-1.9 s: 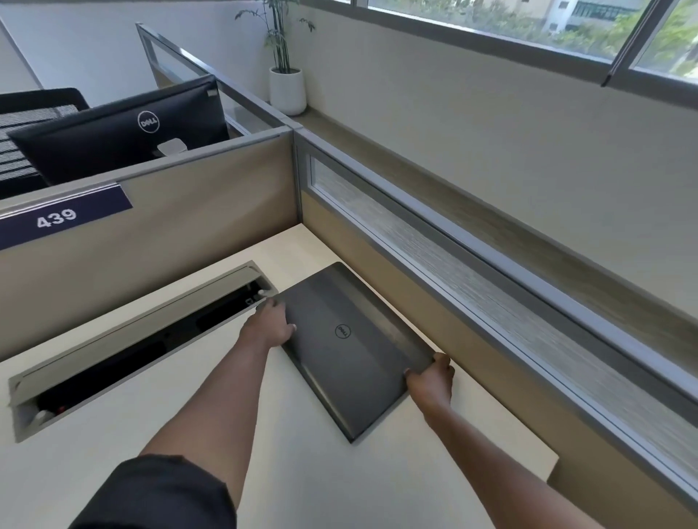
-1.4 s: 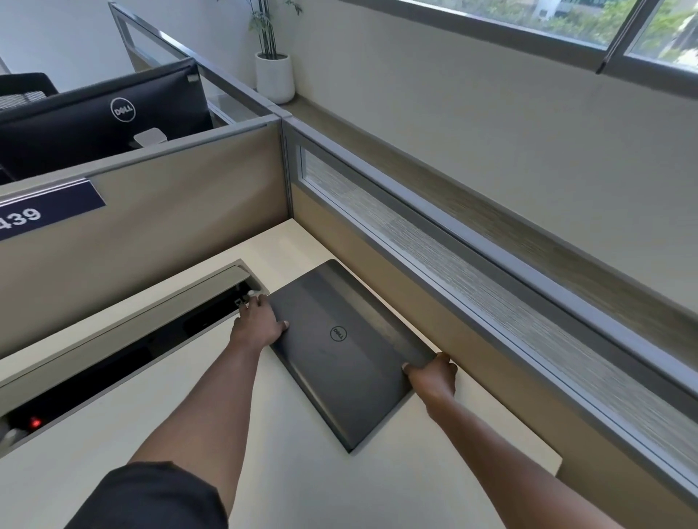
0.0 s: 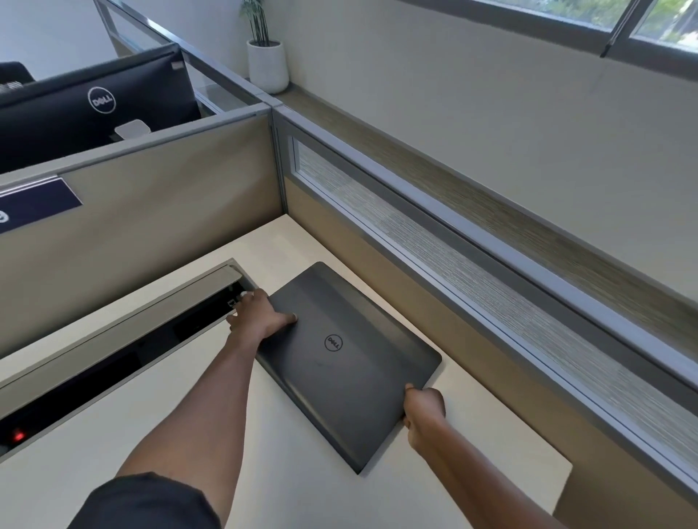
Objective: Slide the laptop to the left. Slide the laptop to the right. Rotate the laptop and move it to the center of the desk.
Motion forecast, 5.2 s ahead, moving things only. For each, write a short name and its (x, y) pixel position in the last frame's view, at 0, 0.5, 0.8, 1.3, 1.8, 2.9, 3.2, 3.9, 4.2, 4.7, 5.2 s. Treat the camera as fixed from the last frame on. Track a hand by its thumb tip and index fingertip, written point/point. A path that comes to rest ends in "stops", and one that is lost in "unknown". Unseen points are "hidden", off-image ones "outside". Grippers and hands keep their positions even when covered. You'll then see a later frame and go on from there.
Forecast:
dark gray Dell laptop: (337, 350) (319, 375) (284, 414) (186, 494) outside (123, 521) (124, 521) outside (127, 516) (123, 521) (116, 523)
left hand: (297, 318)/(264, 302) (258, 356)/(221, 349) (208, 421)/(164, 430) outside outside outside outside outside outside outside outside
right hand: (410, 388)/(406, 400) (407, 387)/(403, 399) (380, 385)/(378, 392) (287, 403)/(285, 420) (233, 418)/(234, 429) (218, 439)/(224, 416) (214, 452)/(227, 411) (214, 455)/(230, 414) (211, 459)/(216, 420) (166, 478)/(173, 434) (121, 464)/(132, 423)

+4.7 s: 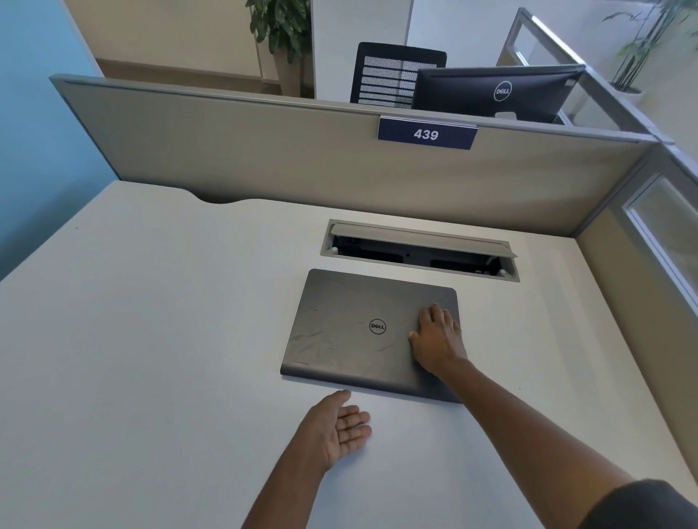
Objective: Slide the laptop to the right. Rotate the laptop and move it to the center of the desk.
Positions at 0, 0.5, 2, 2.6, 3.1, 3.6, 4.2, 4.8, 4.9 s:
dark gray Dell laptop: (376, 332) (375, 329) (389, 332) (388, 334) (393, 326) (394, 322) stops
left hand: (353, 395)/(363, 414) (364, 379)/(376, 393) (339, 343)/(336, 362) (345, 296)/(336, 304) (371, 272)/(371, 276) (386, 270)/(389, 270) (390, 278)/(392, 270) (376, 333)/(369, 304) (368, 349)/(359, 318)
right hand: (412, 331)/(425, 313) (392, 304)/(404, 289) (412, 312)/(432, 300) (419, 347)/(445, 354) (409, 364)/(427, 374) (391, 360)/(403, 368) (393, 369)/(397, 379) (411, 372)/(422, 387) (431, 373)/(441, 375)

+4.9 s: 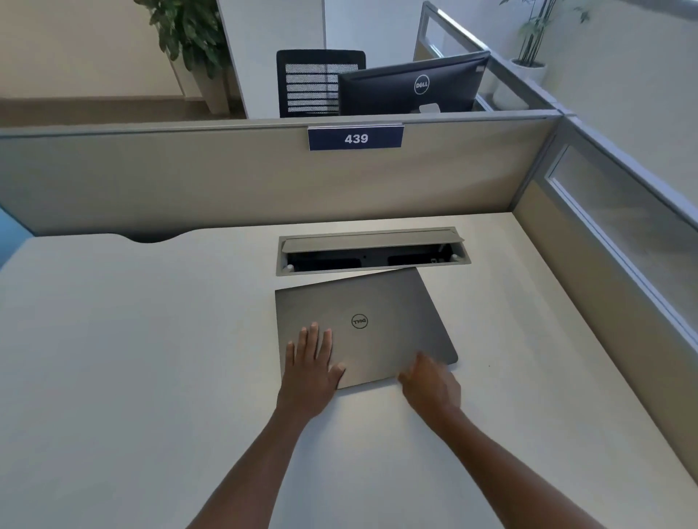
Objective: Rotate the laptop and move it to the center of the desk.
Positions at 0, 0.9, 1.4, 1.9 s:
left hand: (340, 364)/(325, 333) (312, 393)/(301, 348) (306, 389)/(298, 345) (307, 388)/(298, 345)
right hand: (404, 373)/(415, 372) (415, 374)/(431, 337) (418, 379)/(429, 342) (418, 378)/(429, 343)

